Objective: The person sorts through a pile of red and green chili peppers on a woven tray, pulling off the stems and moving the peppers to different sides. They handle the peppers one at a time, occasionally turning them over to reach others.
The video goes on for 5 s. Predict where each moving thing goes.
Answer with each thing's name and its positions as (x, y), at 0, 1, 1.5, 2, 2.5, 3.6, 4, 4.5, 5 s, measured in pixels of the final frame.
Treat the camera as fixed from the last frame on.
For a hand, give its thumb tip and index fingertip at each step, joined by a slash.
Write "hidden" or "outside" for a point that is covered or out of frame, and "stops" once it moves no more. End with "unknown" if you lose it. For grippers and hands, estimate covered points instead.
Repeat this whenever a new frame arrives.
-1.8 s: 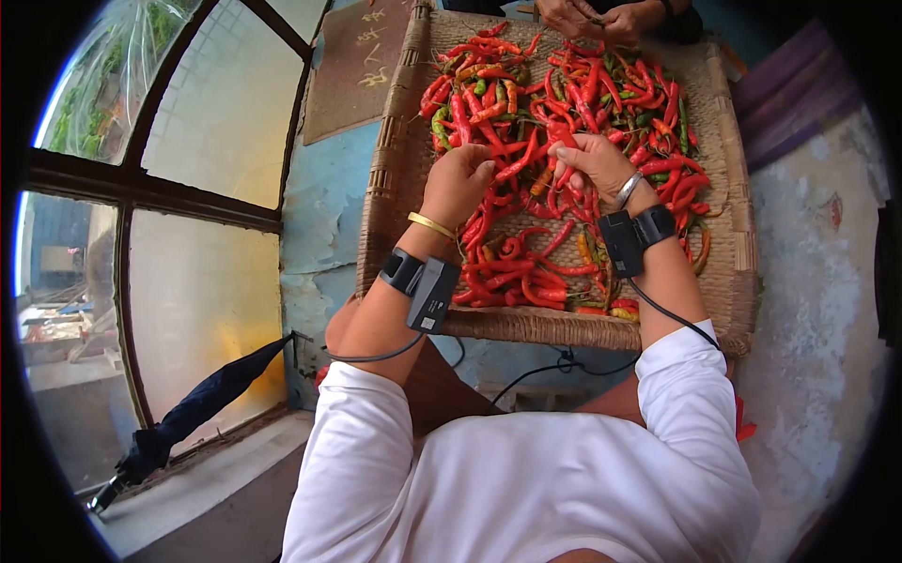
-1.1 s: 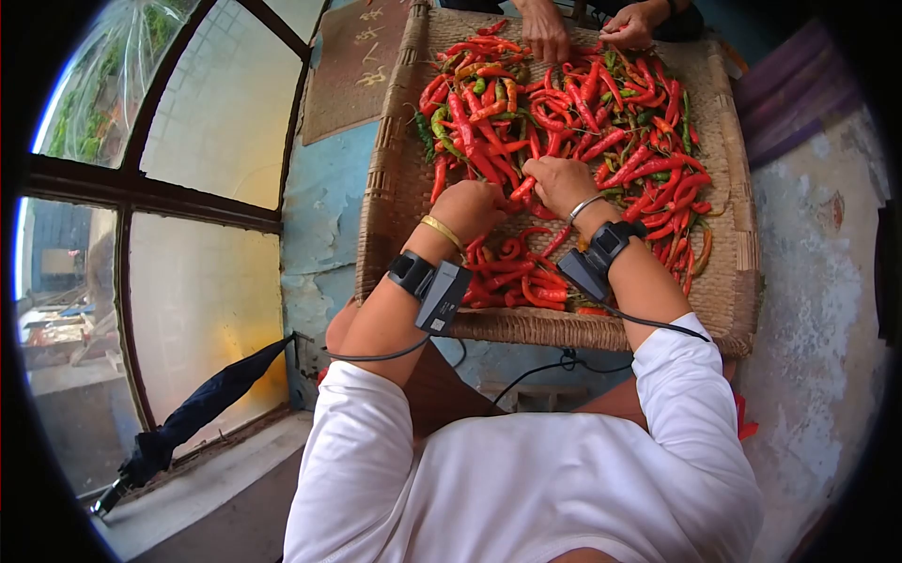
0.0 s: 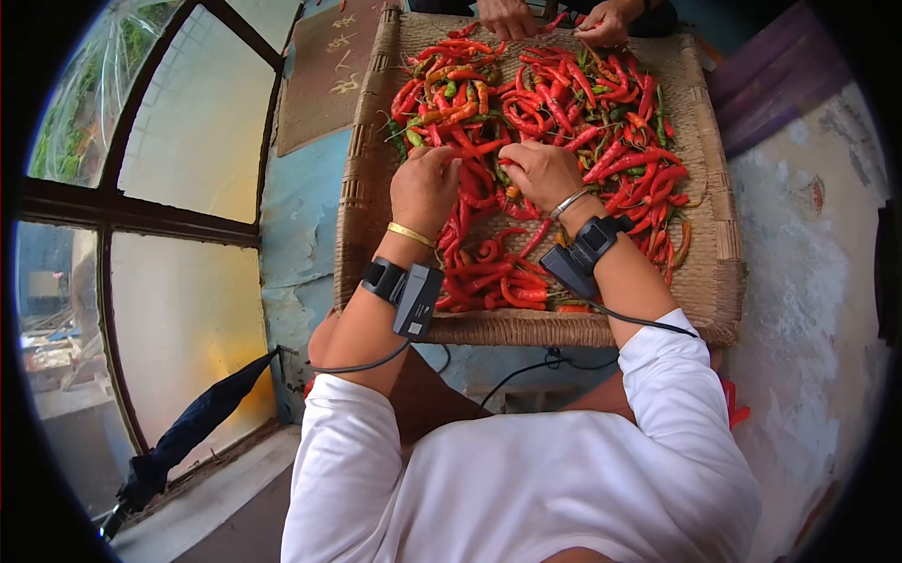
red chili pepper: (483, 148) (509, 173) hidden hidden hidden hidden hidden hidden hidden
left hand: (456, 163)/(450, 155) (489, 175)/(487, 165) (480, 198)/(474, 169) (485, 192)/(477, 165) (458, 163)/(446, 152) (464, 212)/(456, 207) (455, 200)/(452, 191) (459, 205)/(461, 203) (452, 179)/(452, 150)
right hand: (509, 166)/(509, 157) (535, 173)/(543, 184) (508, 165)/(506, 151) (499, 178)/(493, 182) (499, 167)/(495, 151) (504, 195)/(509, 199) (541, 122)/(534, 119) (487, 219)/(487, 205) (539, 135)/(535, 134)

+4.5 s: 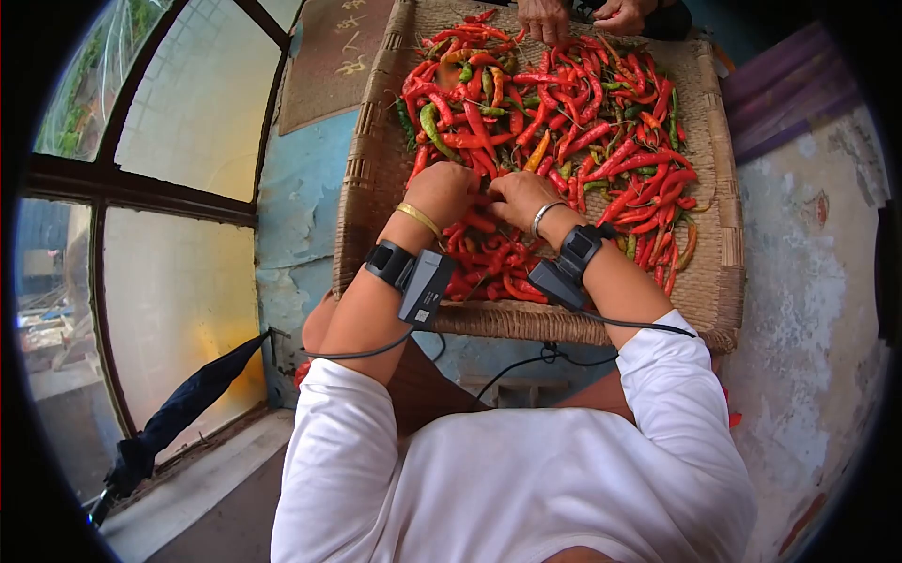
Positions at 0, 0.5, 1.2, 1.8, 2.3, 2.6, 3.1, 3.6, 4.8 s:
curved light green chili pepper: (431, 131) (431, 131) (431, 131) (463, 165) (480, 184) (571, 108) (598, 84) stops
small dark green chili pepper: hidden hidden hidden (498, 178) (501, 181) (502, 183) (505, 185) (516, 179) (537, 81)
red chili pepper: hidden hidden hidden hidden hidden hidden (490, 155) (496, 159) (501, 173)
left hand: (467, 192)/(469, 189) (462, 165)/(464, 135) (474, 186)/(474, 180) (470, 150)/(463, 146) (533, 250)/(533, 241) (526, 205)/(519, 202) (490, 207)/(479, 199) (482, 197)/(482, 181) (474, 172)/(468, 159)
right hand: (494, 207)/(495, 194) (554, 126)/(548, 125) (493, 188)/(494, 172) (578, 104)/(576, 102) (495, 182)/(500, 199) (582, 110)/(562, 116) (518, 186)/(514, 175) (538, 165)/(528, 159) (521, 173)/(520, 163)

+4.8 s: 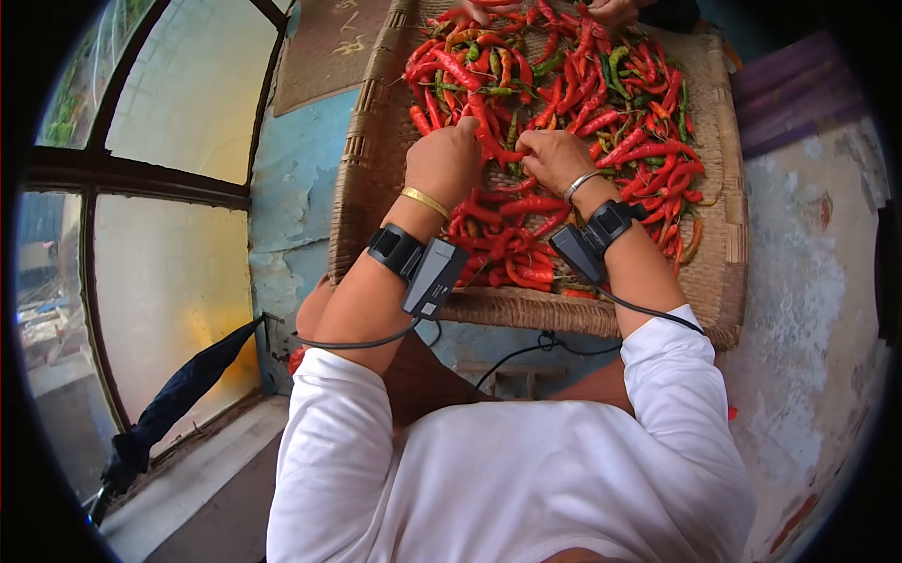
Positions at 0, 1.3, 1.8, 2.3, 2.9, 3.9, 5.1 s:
red chili pepper: hidden hidden hidden (517, 165) (568, 105) hidden hidden
left hand: (480, 154)/(474, 140) (473, 216)/(475, 204) (479, 170)/(476, 166) (500, 168)/(490, 161) (498, 128)/(490, 110) (490, 185)/(469, 162) (506, 193)/(502, 187)
right hand: (528, 156)/(527, 147) (526, 189)/(527, 181) (535, 183)/(534, 176) (538, 182)/(537, 150) (570, 134)/(576, 126) (582, 231)/(570, 218) (714, 213)/(703, 205)

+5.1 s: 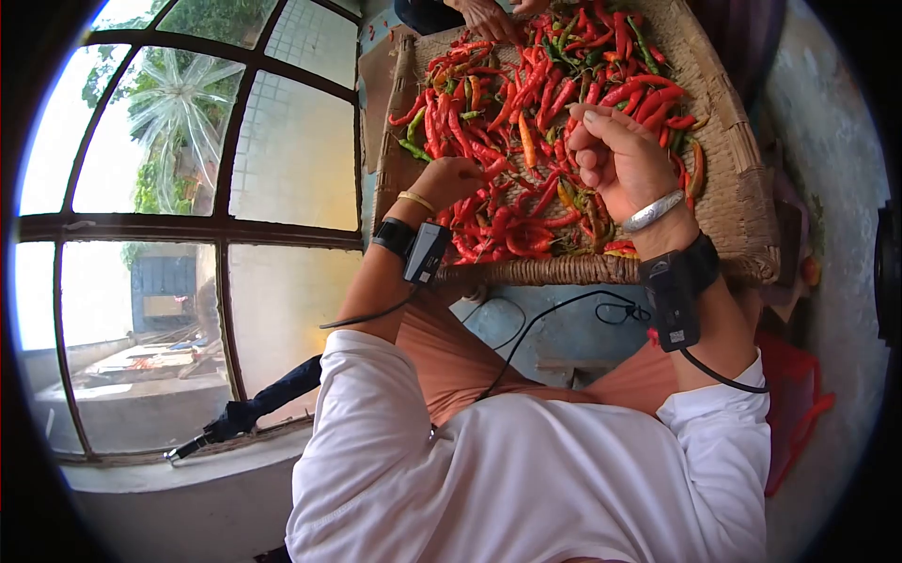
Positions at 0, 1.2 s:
left hand: (480, 184)/(478, 181) (441, 102)/(439, 89)
right hand: (589, 115)/(575, 114) (560, 137)/(550, 138)

